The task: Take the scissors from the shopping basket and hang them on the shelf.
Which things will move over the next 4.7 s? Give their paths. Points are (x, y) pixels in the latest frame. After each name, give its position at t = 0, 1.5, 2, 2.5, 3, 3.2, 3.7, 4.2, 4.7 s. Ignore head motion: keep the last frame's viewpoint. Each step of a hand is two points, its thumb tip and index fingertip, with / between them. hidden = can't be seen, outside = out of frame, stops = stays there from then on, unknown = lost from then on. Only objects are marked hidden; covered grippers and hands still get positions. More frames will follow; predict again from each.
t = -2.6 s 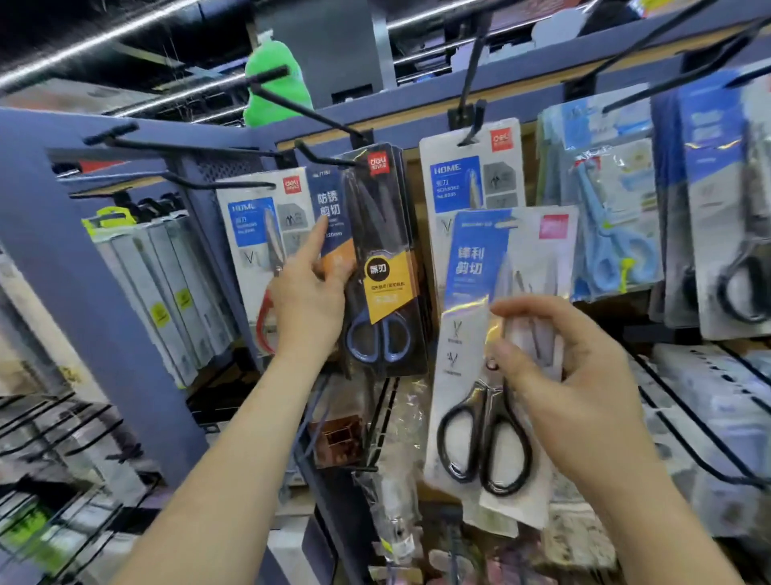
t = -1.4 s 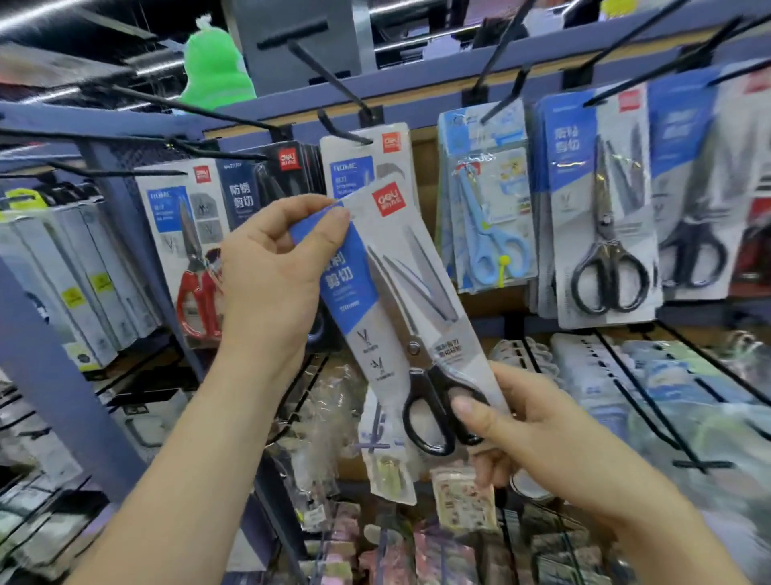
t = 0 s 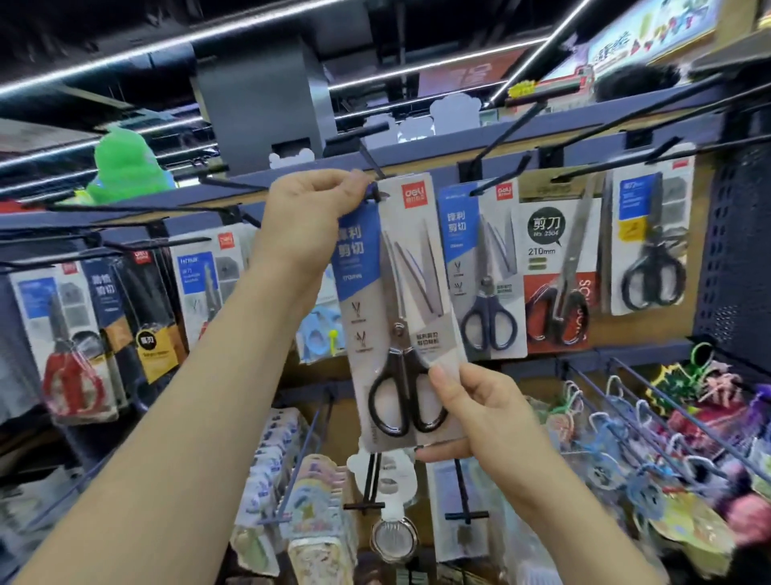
black scissors in blue-white pack: (398, 314) (399, 292) (395, 277) stops
left hand: (362, 173)/(378, 188) (360, 346)/(366, 310) outside outside outside outside outside outside outside
right hand: (430, 368)/(407, 391) (461, 358)/(452, 328) outside unknown

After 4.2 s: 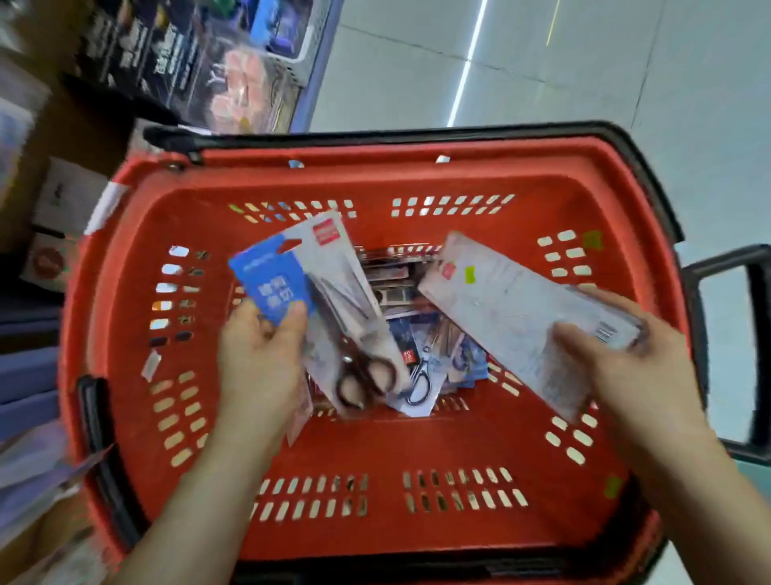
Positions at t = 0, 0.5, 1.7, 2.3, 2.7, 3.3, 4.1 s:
black scissors in blue-white pack: (328, 316) (406, 399) hidden hidden hidden hidden hidden
black scissors in blue-white pack: (530, 332) (436, 421) hidden hidden hidden hidden hidden
black scissors in blue-white pack: (528, 323) (417, 401) hidden hidden hidden hidden hidden
left hand: (299, 300)/(306, 290) (372, 339)/(378, 324) unknown
right hand: (556, 326)/(563, 296) (465, 490)/(435, 426) unknown

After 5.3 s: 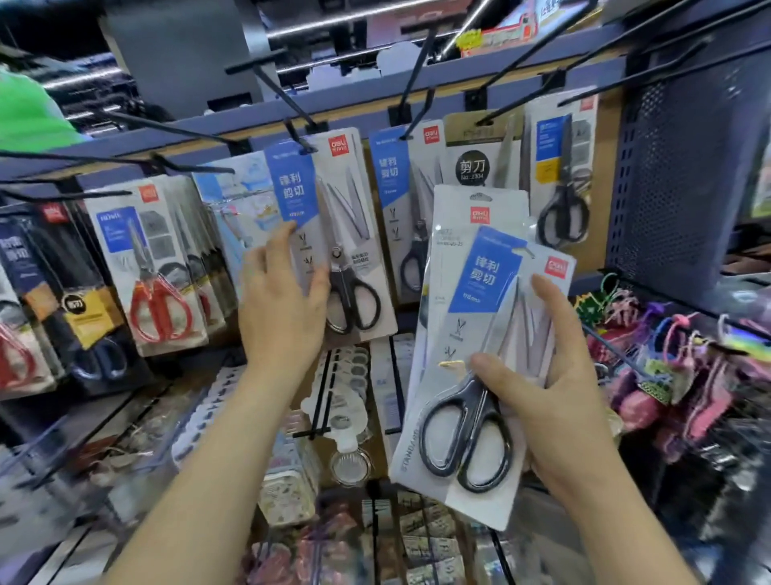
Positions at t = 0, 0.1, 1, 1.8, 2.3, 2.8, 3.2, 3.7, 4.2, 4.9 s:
black scissors in blue-white pack: (488, 374) (484, 368) (448, 335) (361, 302) (331, 259) (336, 259) (338, 245) (338, 239) (337, 211) (337, 211)
black scissors in blue-white pack: (472, 326) (477, 320) (523, 354) (449, 342) (415, 314) (411, 321) (473, 365) (543, 387) (503, 389) (461, 346)
red scissors in white pack: hidden hidden hidden hidden hidden hidden hidden (519, 406) (482, 428) (506, 398)
left hand: (319, 259)/(291, 221) (347, 271)/(328, 241) (391, 330)/(398, 332) (303, 158)/(301, 155) (300, 96)/(309, 115) (317, 232)/(295, 180) (316, 219)/(303, 183) (313, 211)/(299, 192) (414, 284)/(444, 271) (430, 230)/(432, 203)
right hand: (472, 359)/(526, 277) (471, 361)/(549, 269) (483, 377)/(477, 351) (428, 393)/(423, 349) (384, 336)/(390, 309) (411, 308)/(393, 302) (472, 352)/(455, 346) (543, 378)/(514, 370) (500, 368)/(481, 366) (521, 397)/(481, 389)

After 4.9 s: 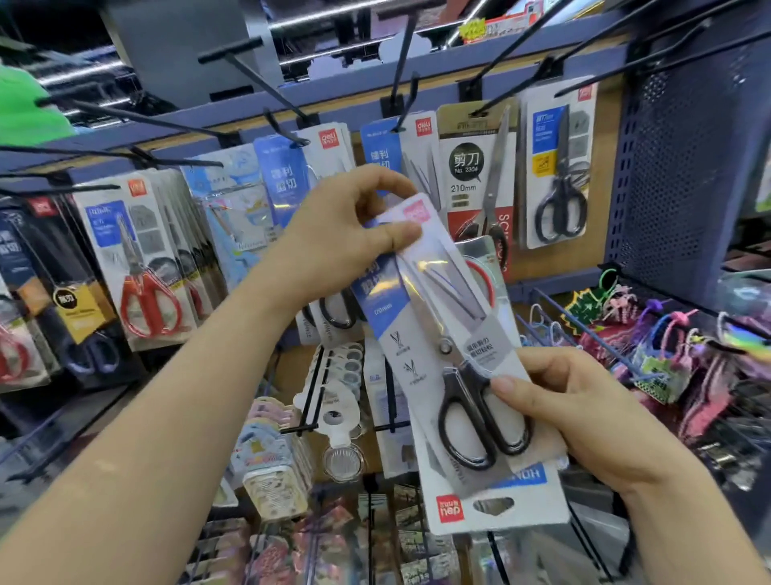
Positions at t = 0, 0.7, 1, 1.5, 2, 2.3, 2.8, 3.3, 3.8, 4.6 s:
black scissors in blue-white pack: (446, 344) (327, 253) (315, 249) (330, 255) (323, 242) (320, 234) stops
red scissors in white pack: (488, 398) (415, 332) (391, 333) (402, 321) (479, 308) (471, 319) (413, 322) (422, 325) (254, 350) outside
left hand: (416, 226)/(418, 198) (271, 111)/(273, 128) (263, 110)/(271, 132) (300, 230)/(246, 163) (301, 218)/(272, 170) (304, 209)/(281, 167) (331, 288)/(295, 254) (346, 377)/(331, 369) (195, 391)/(196, 348) outside
right hand: (501, 397)/(466, 388) (389, 315)/(381, 332) (358, 300)/(355, 331) (388, 301)/(382, 320) (493, 311)/(511, 268) (491, 330)/(469, 290) (541, 294)/(528, 253) (478, 239)/(470, 214) (264, 355)/(242, 337) outside

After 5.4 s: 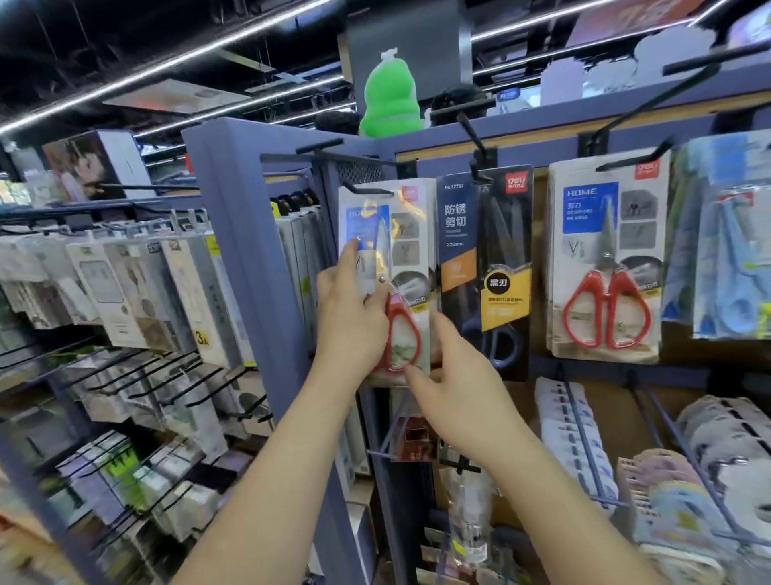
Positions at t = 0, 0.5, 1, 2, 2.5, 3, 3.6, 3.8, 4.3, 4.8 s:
left hand: (380, 281)/(357, 233) (393, 316)/(389, 279) outside unknown
right hand: (405, 360)/(413, 304) (535, 424)/(514, 410) outside unknown

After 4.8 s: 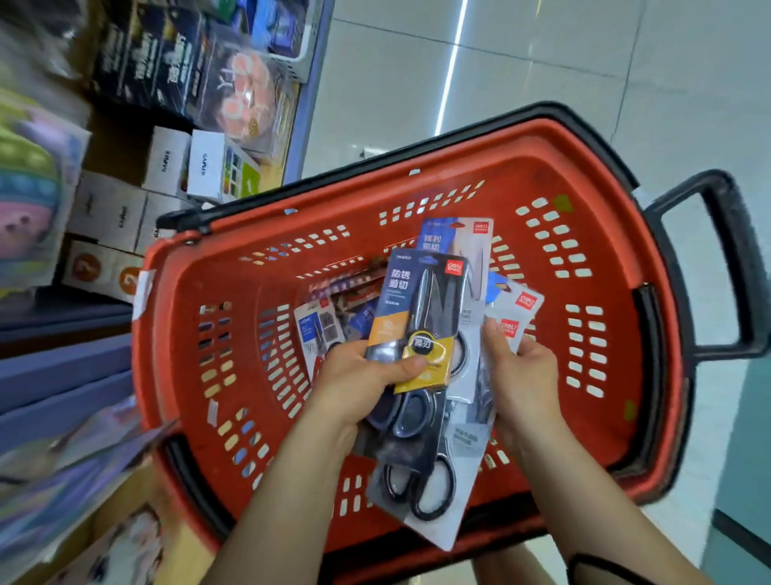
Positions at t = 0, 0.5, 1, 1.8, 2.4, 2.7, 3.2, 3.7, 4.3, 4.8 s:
blue-handled scissors in dark pack: (412, 356) (384, 451) hidden hidden hidden hidden hidden hidden hidden hidden
bunch of black scissors packs: (464, 374) (477, 393) hidden hidden hidden hidden hidden hidden hidden hidden
left hand: (424, 369)/(413, 355) (389, 480)/(389, 396) (273, 457)/(298, 477) unknown
right hand: (484, 317)/(470, 326) (478, 306)/(477, 295) unknown

